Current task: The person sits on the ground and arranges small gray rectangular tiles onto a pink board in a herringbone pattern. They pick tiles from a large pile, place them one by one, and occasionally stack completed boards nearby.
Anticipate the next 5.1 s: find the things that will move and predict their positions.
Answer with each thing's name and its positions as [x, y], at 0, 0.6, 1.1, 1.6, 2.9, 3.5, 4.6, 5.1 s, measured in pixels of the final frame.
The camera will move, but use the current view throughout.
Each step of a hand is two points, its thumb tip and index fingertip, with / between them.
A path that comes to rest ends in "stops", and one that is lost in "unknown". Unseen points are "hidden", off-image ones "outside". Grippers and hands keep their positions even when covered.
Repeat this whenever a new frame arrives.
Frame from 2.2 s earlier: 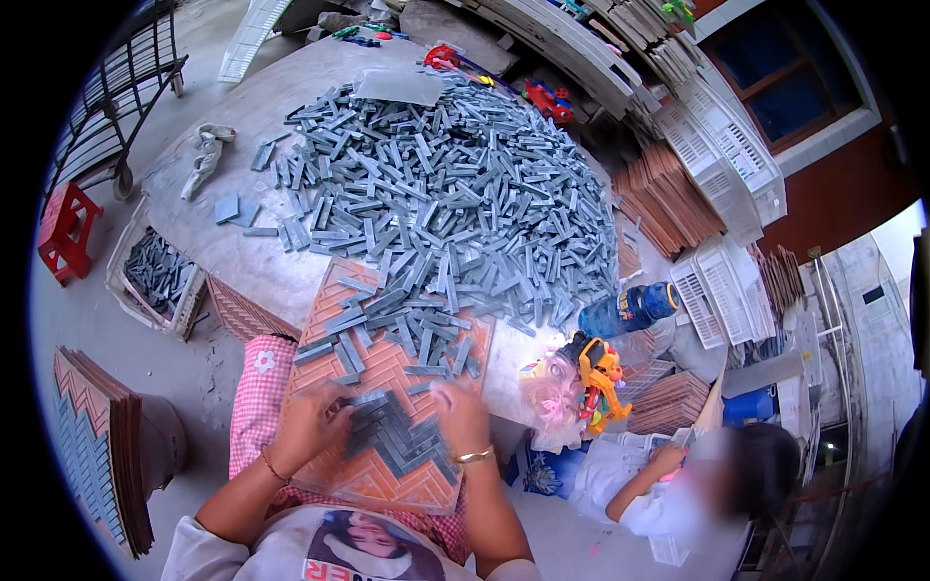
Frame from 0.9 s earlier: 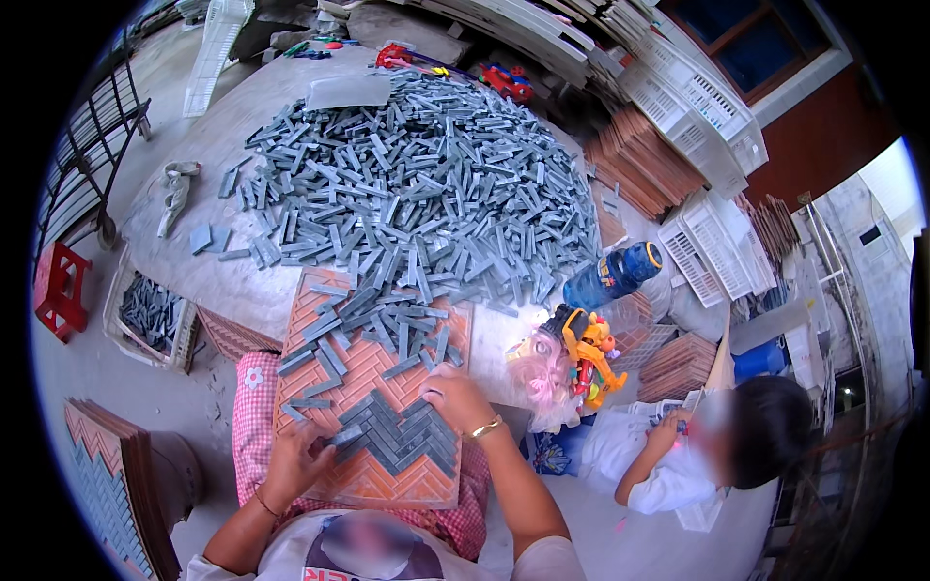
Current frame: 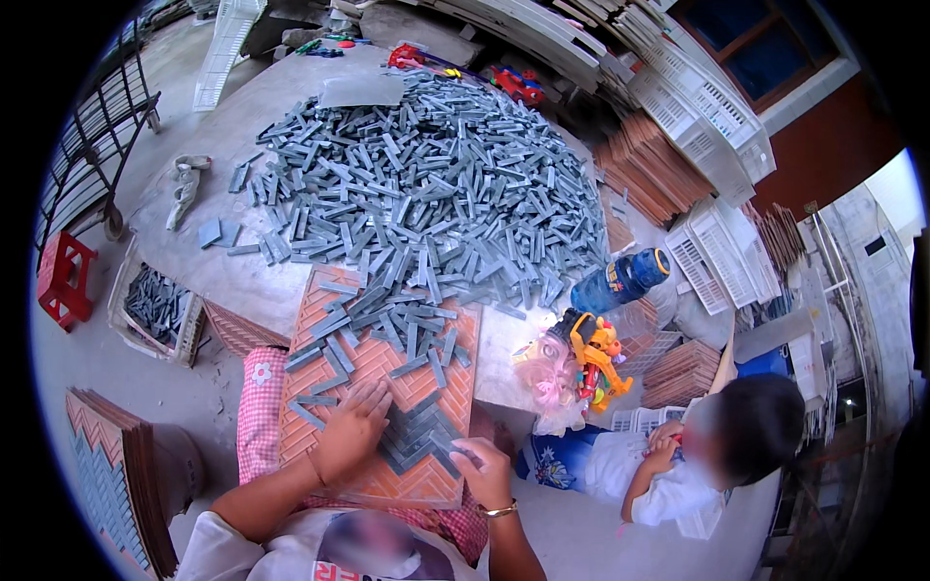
gray rectangular tile: [462, 452] [377, 431] [341, 448] [333, 446] [334, 442] [323, 449] stops
gray rectangular tile: [307, 415] [307, 415] [310, 421] [291, 410] [286, 432] [306, 440] stops
gray rectangular tile: [318, 399] [318, 399] [318, 399] [318, 399] [318, 399] [318, 399] [314, 401] [328, 432]
left hand: [381, 424]/[387, 394] [282, 432]/[283, 416] [319, 432]/[313, 407] [291, 426]/[286, 412] [285, 446]/[282, 433] [297, 455]/[297, 442] [303, 448]/[299, 440] [296, 441]/[295, 432]
right hand: [452, 453]/[456, 442] [386, 445]/[384, 435] [362, 464]/[362, 447] [348, 459]/[352, 446] [350, 449]/[350, 440] [327, 440]/[321, 429] [340, 405]/[337, 392] [342, 450]/[345, 431]

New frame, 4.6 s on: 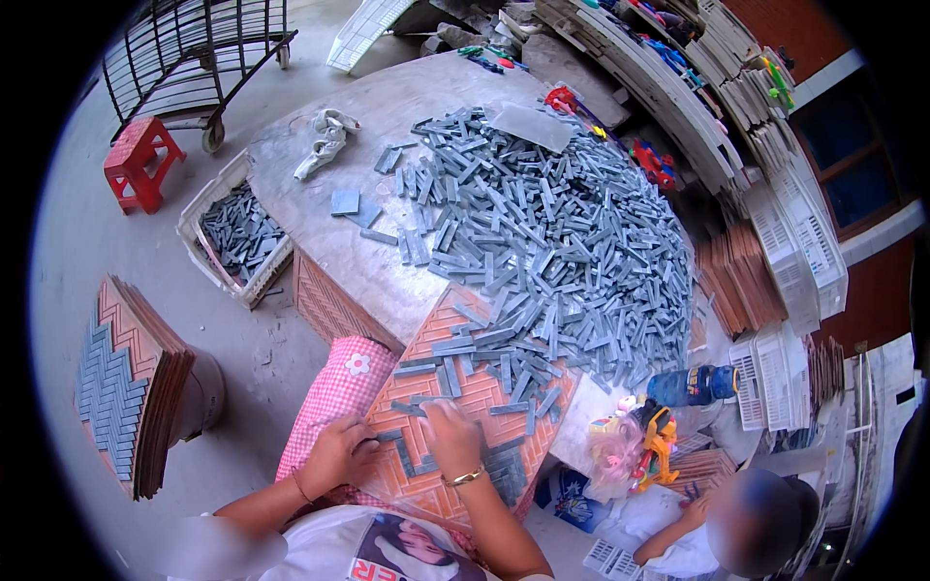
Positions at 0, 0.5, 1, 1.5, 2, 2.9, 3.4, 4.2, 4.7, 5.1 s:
gray rectangular tile: [407, 410] [407, 441] [409, 443] [412, 450] stops
gray rectangular tile: [430, 399] [430, 399] [430, 399] [430, 399] [430, 399] [386, 427] stops
gray rectangular tile: [443, 381] [443, 381] [443, 381] [443, 381] [443, 381] [443, 381] [442, 385] [397, 395] [391, 416] [391, 416]
left hand: [371, 446]/[371, 438] [366, 437]/[369, 429] [361, 431]/[363, 425] [375, 417]/[377, 411] [381, 419]/[382, 413] [369, 433]/[374, 421] [376, 434]/[373, 427] [379, 402]/[378, 393] [372, 421]/[373, 411] [370, 425]/[374, 417]
right hand: [423, 418]/[426, 406] [408, 458]/[418, 442] [406, 447]/[403, 425] [408, 440]/[410, 419] [419, 433]/[427, 413] [426, 423]/[431, 406] [444, 407]/[454, 397] [414, 431]/[428, 415] [416, 435]/[416, 414] [414, 431]/[414, 412]

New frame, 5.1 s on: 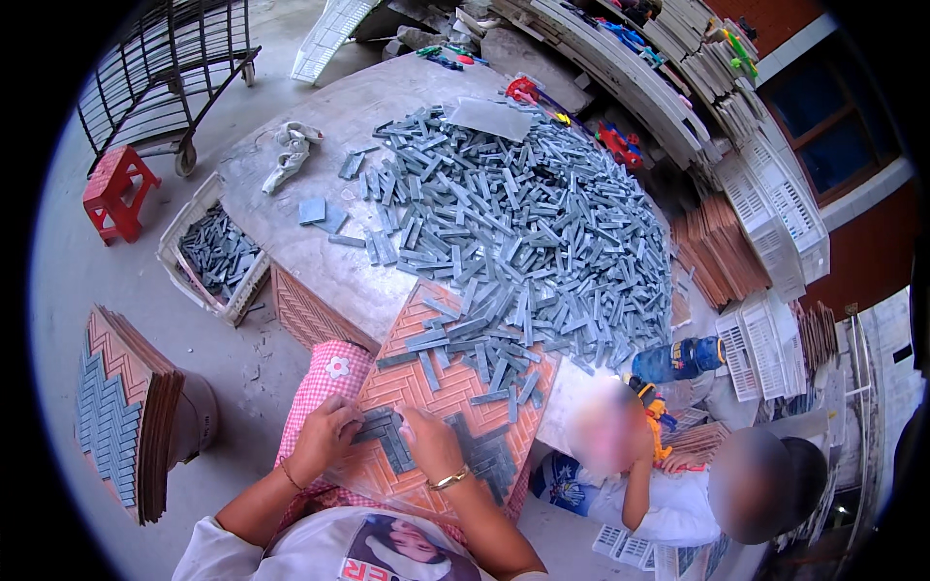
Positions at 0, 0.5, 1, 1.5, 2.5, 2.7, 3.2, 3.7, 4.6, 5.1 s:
gray rectangular tile: [429, 370] [429, 370] [428, 369] [421, 390] [406, 414] stops
gray rectangular tile: [397, 360] [397, 360] [395, 359] [375, 384] [376, 402] [383, 399] stops
gray rectangular tile: hidden hidden hidden hidden [442, 356] [442, 356] [442, 356] [438, 356] [386, 388] [384, 390]
left hand: [356, 425]/[359, 417] [361, 423]/[361, 418] [380, 388]/[377, 374] [369, 396]/[366, 382] [361, 413]/[363, 399] [368, 411]/[370, 398] [362, 404]/[368, 397] [363, 408]/[366, 402] [369, 400]/[370, 389] [359, 400]/[361, 390]
right hand: [401, 428]/[399, 409] [401, 410]/[402, 392] [427, 383]/[438, 371] [423, 399]/[421, 375] [411, 406]/[411, 390] [421, 409]/[423, 395] [405, 401]/[405, 386] [417, 370]/[421, 358] [424, 380]/[416, 369] [409, 386]/[405, 376]

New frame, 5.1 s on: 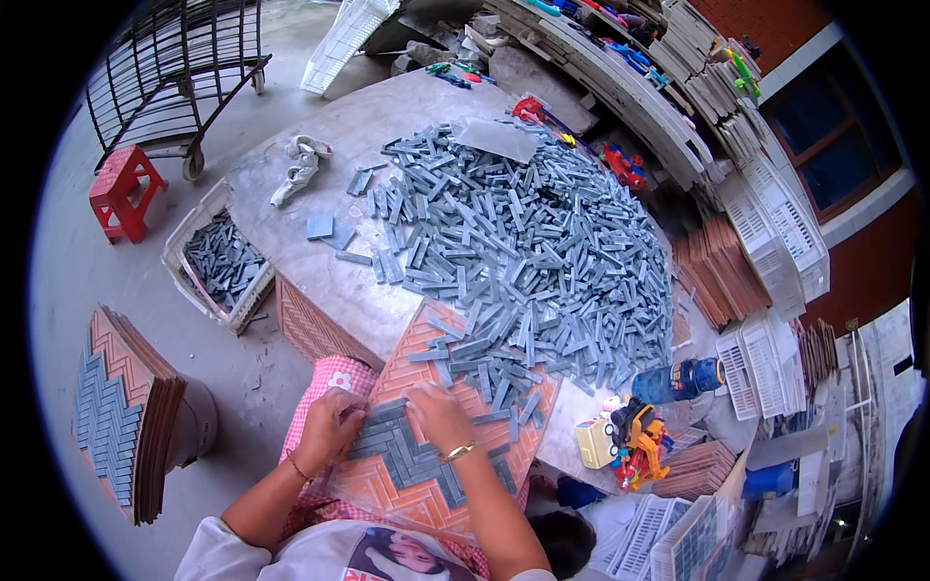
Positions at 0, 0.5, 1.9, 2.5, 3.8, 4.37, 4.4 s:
gray rectangular tile: [427, 356] [426, 355] [442, 367] [446, 371] [401, 391] stops
left hand: [361, 416]/[363, 407] [370, 411]/[375, 404] [378, 404]/[383, 400] [347, 391]/[351, 385] [382, 399]/[382, 396] stops
right hand: [412, 404]/[408, 394] [431, 363]/[428, 348] [415, 420]/[419, 410] [446, 388]/[452, 378] [448, 374]/[460, 364] [413, 403]/[423, 390] [413, 404]/[424, 391]

